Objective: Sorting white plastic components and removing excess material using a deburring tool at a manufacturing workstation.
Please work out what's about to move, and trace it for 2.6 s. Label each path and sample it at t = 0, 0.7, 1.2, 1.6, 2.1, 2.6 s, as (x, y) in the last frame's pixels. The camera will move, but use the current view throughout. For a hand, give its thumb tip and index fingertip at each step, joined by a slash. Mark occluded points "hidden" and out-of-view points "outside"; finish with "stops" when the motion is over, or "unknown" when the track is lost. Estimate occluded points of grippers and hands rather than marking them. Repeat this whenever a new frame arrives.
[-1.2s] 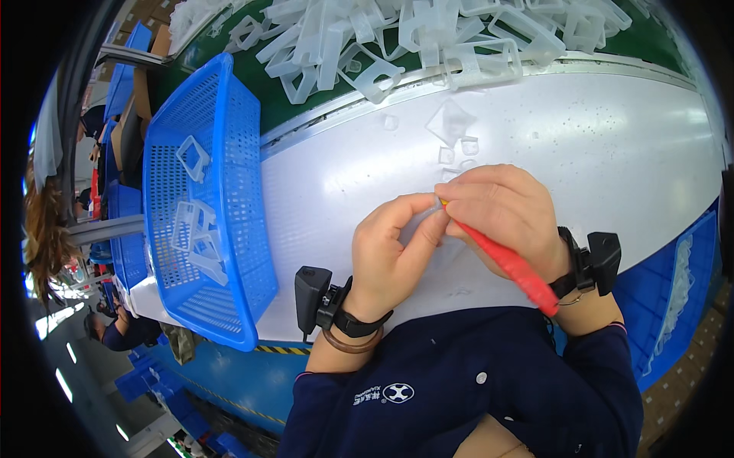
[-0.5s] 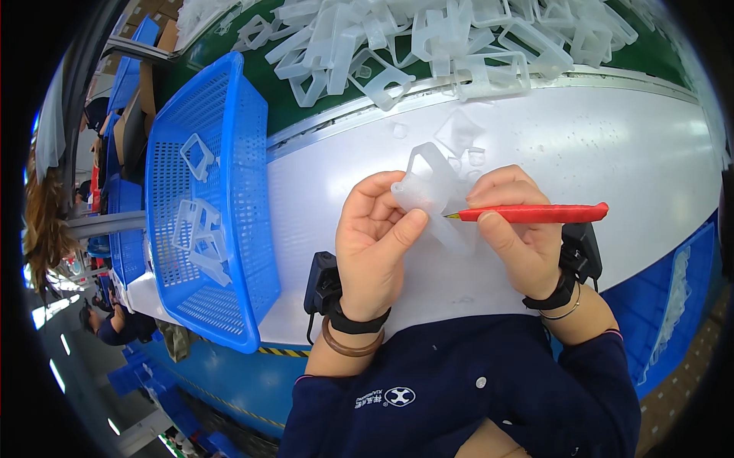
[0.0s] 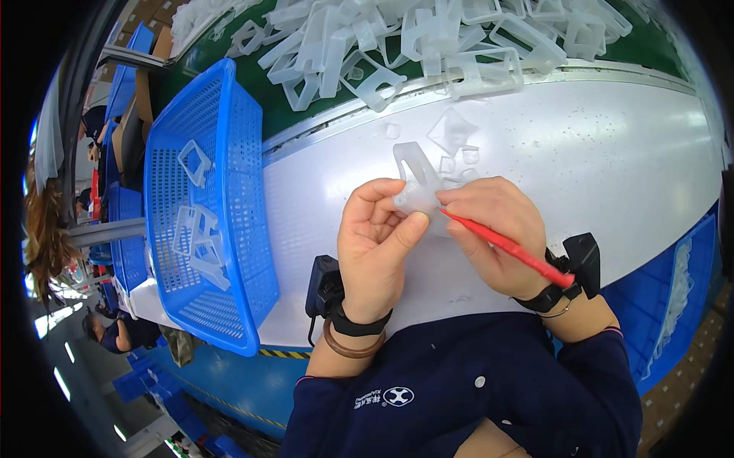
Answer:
red deburring knife: (508, 246) (516, 186) (563, 259) (498, 241) (528, 176) (534, 163)
translucent white plastic frame: (422, 185) (385, 189) (416, 266) (373, 257) (199, 172) (199, 172)
left hand: (421, 220)/(395, 178) (329, 222)/(310, 183) (353, 264)/(350, 265) (330, 295)/(291, 263) (253, 201)/(228, 166) (390, 97)/(395, 78)
right hand: (451, 224)/(456, 206) (498, 209)/(482, 214) (512, 305)/(507, 293) (494, 279)/(476, 285) (494, 196)/(481, 204) (497, 176)/(483, 176)

